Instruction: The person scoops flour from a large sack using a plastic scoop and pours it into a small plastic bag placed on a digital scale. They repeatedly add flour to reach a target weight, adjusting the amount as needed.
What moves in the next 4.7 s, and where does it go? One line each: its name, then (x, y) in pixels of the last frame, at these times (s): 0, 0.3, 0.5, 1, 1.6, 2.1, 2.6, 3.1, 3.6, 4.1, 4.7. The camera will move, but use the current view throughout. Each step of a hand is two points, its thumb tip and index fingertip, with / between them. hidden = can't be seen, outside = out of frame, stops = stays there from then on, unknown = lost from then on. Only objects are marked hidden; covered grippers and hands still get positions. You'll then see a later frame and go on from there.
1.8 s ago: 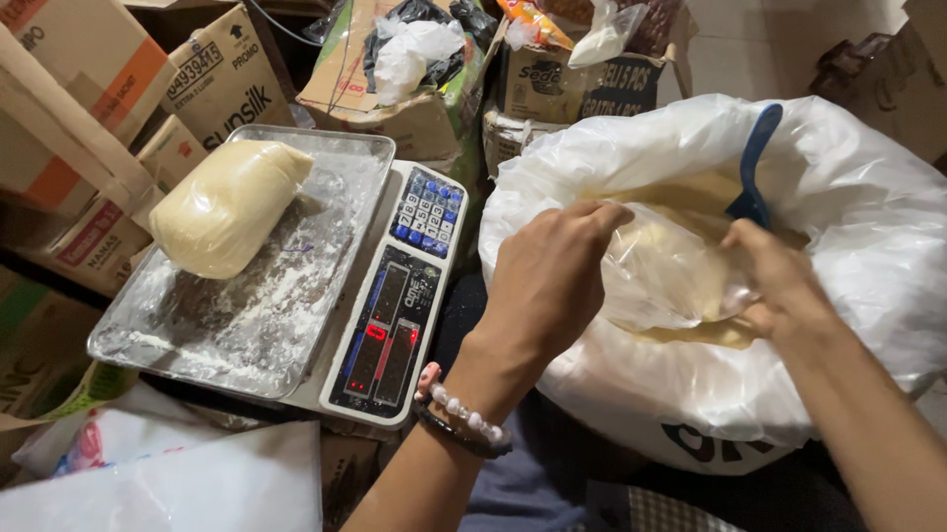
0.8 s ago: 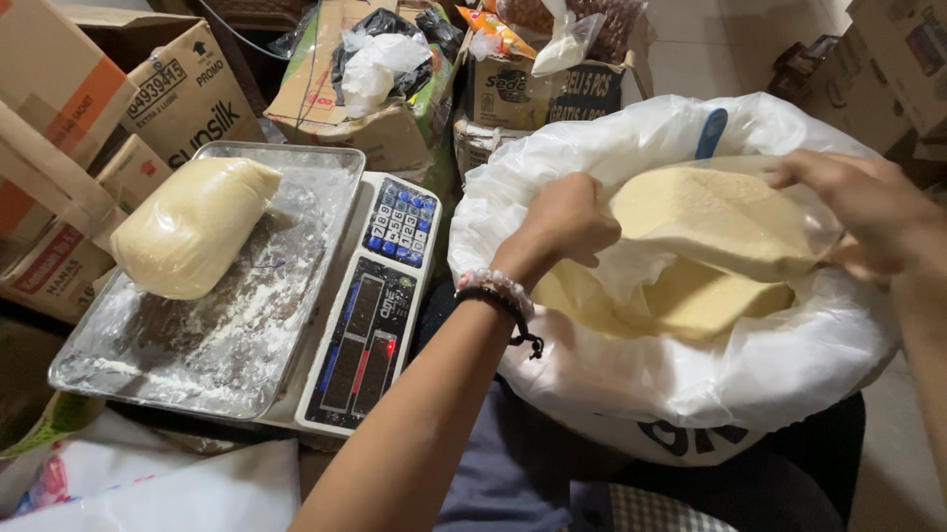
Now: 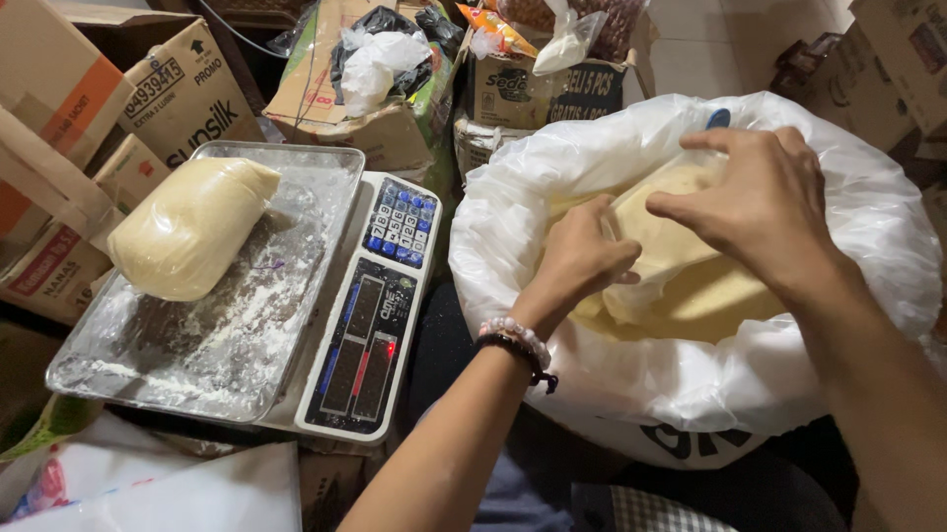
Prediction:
small clear plastic bag: (624, 288) (619, 292) (619, 289) (614, 268) (625, 248) (616, 249) (611, 254) (610, 259) (603, 272) (607, 279) (609, 288)
clear plastic scoop: (678, 222) (658, 192) (657, 185) (703, 267) (698, 276) (688, 254) (694, 273) (695, 281) (689, 265) (731, 208) (710, 182)
left hand: (629, 248)/(620, 209) (620, 245)/(594, 196) (619, 247)/(593, 197) (600, 251)/(576, 203) (593, 229)/(568, 169) (588, 235)/(572, 181) (583, 241)/(571, 185) (583, 241)/(572, 184) (593, 245)/(576, 184) (608, 242)/(582, 178) (624, 244)/(597, 184)
right hand: (652, 211)/(686, 144) (638, 187)/(667, 100) (648, 195)/(685, 107) (679, 295)/(692, 236) (674, 200)/(691, 201) (687, 284)/(672, 214) (664, 307)/(659, 245) (702, 291)/(695, 232) (715, 207)/(712, 222) (780, 161)/(773, 188) (749, 130)/(775, 137)

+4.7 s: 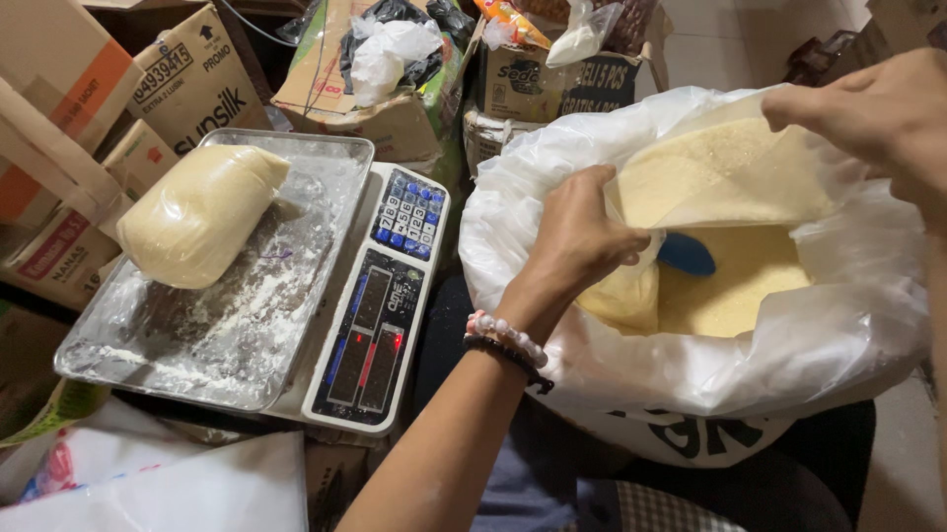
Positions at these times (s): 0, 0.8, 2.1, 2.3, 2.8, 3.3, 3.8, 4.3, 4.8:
clear plastic scoop: (732, 174) (729, 167) (737, 150) (736, 147) (731, 146) (723, 142) (718, 142) (707, 134) (692, 135)
left hand: (642, 236)/(615, 174) (640, 236)/(612, 171) (624, 219)/(601, 168) stops
right hand: (775, 121)/(802, 128) (755, 111)/(804, 106) (757, 86)/(826, 67) (750, 81)/(812, 62) (750, 85)/(824, 49) (732, 87)/(819, 46) (724, 88)/(818, 31) (701, 85)/(793, 15) (678, 93)/(772, 9)

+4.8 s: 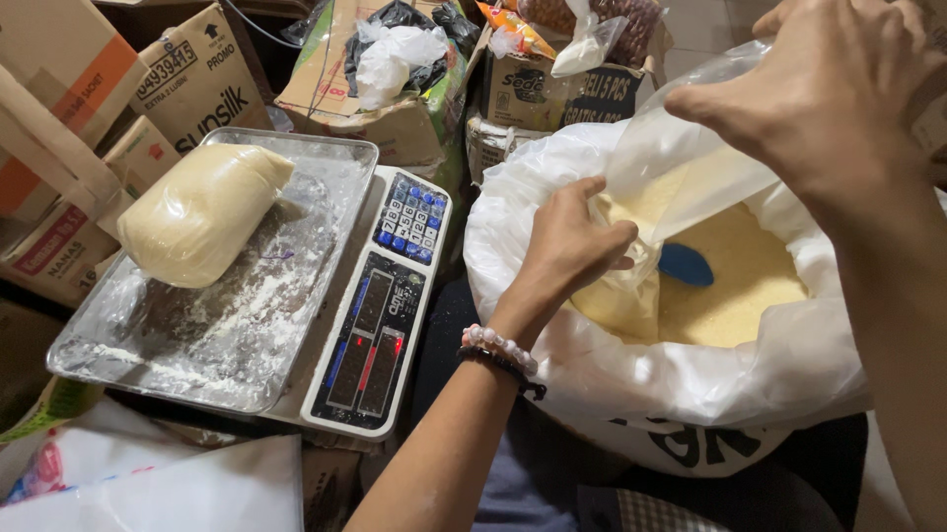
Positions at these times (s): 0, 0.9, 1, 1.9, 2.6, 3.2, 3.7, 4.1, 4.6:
small clear plastic bag: (621, 287) (623, 282) (624, 283) (628, 278) (625, 276) (639, 271) (633, 272) (650, 266) (649, 265)
clear plastic scoop: (695, 151) (703, 140) (717, 137) (721, 289) (742, 286) stops
left hand: (623, 228)/(599, 180) (625, 229)/(600, 179) (626, 229)/(599, 179) (626, 234)/(600, 185) (629, 232)/(603, 182) (626, 234)/(608, 185) (631, 231)/(608, 180) (641, 227)/(624, 170) (637, 220)/(618, 160)
right hand: (679, 109)/(771, 31) (686, 97)/(770, 35) (709, 92)/(770, 50) (660, 220)/(686, 218) (630, 198)/(656, 211) (700, 179)/(708, 171) (696, 185)/(701, 176) (735, 164)/(734, 150) (709, 190)/(727, 178)

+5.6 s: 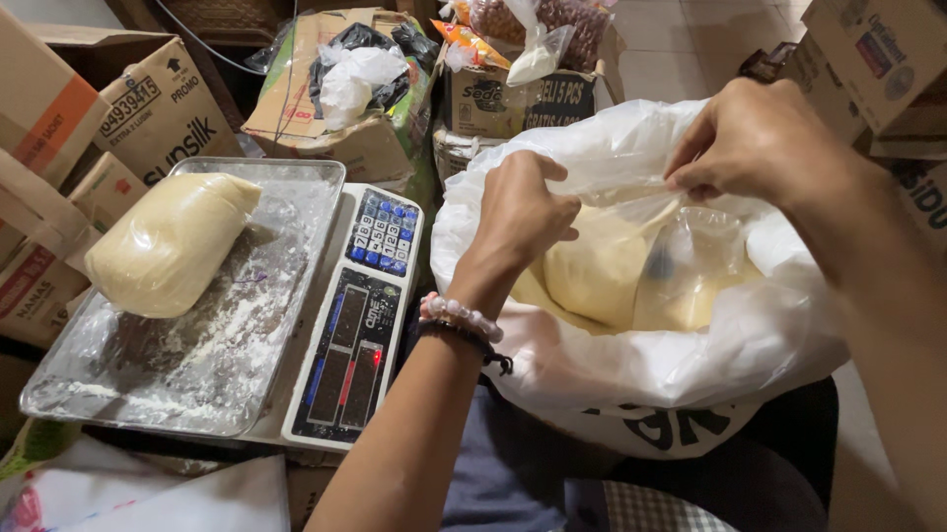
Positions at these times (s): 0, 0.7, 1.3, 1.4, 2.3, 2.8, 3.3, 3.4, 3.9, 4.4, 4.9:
small clear plastic bag: (604, 254) (599, 251) (596, 231) (587, 231) (593, 249) stops
left hand: (569, 200)/(558, 173) (555, 207)/(557, 194) (557, 173)/(556, 150) (558, 177)/(556, 158) (576, 180)/(571, 177) (575, 182)/(570, 180) (574, 184)/(571, 178) (574, 183)/(573, 173) (576, 180)/(578, 167) (568, 193)/(559, 192) (582, 166)/(572, 185)
right hand: (679, 183)/(681, 173) (639, 199)/(658, 184) (681, 144)/(674, 132) (666, 160)/(665, 146) (681, 149)/(687, 192) (665, 171)/(664, 176) (694, 144)/(704, 139) (695, 138)/(702, 132) (676, 166)/(687, 157) (691, 128)/(691, 120) (687, 134)/(678, 141)

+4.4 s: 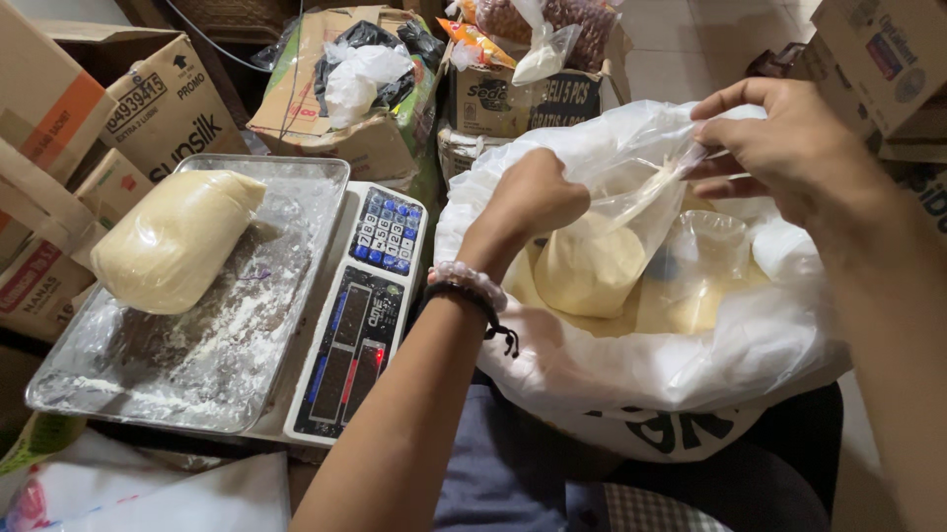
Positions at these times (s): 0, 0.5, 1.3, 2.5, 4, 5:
small clear plastic bag: (598, 248) (600, 244) (604, 241) (608, 232) (607, 241) (605, 254)
left hand: (573, 193)/(564, 192) (587, 166)/(576, 185) (590, 145)/(573, 143) (584, 97)/(585, 92) (588, 155)/(584, 171) (613, 179)/(612, 189)
right hand: (698, 129)/(698, 121) (693, 135)/(684, 142) (627, 144)/(651, 128) (684, 131)/(731, 122) (706, 148)/(728, 163) (675, 186)/(701, 191)

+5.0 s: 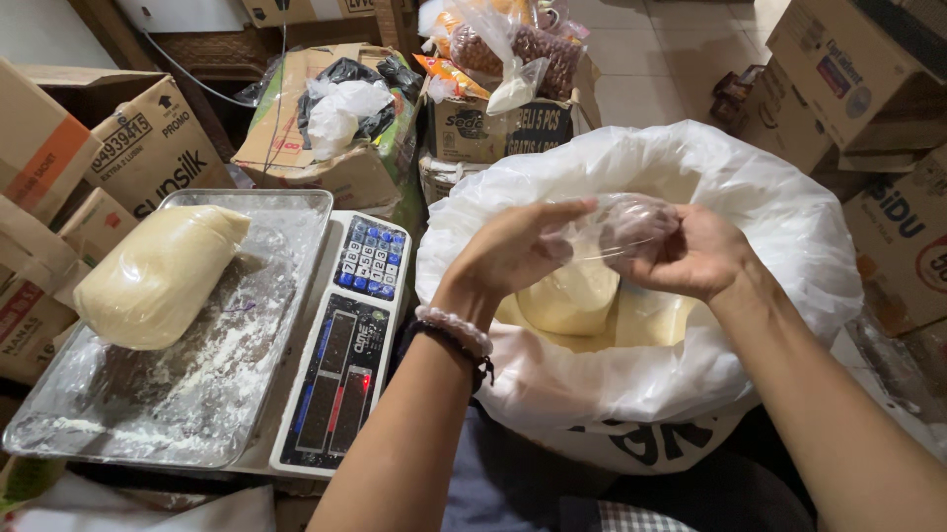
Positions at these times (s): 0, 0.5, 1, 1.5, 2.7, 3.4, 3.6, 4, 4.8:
small clear plastic bag: (577, 273) (574, 270) (574, 269) (578, 275) (582, 227) (561, 195) (511, 177) (350, 173) (94, 255)
left hand: (579, 202)/(579, 212) (543, 192)/(557, 215) (538, 191)/(547, 208) (579, 224)/(553, 167) (547, 176)/(546, 149) (504, 123)/(486, 150) (444, 100)/(446, 125) (234, 93)/(253, 119) outside
right hand: (639, 207)/(662, 211) (637, 207)/(626, 221) (658, 180)/(647, 200) (610, 242)/(619, 216) (665, 166)/(640, 149) (640, 96)/(613, 75) (590, 63)/(553, 47) (392, 45)/(353, 18) (97, 135)/(17, 131)

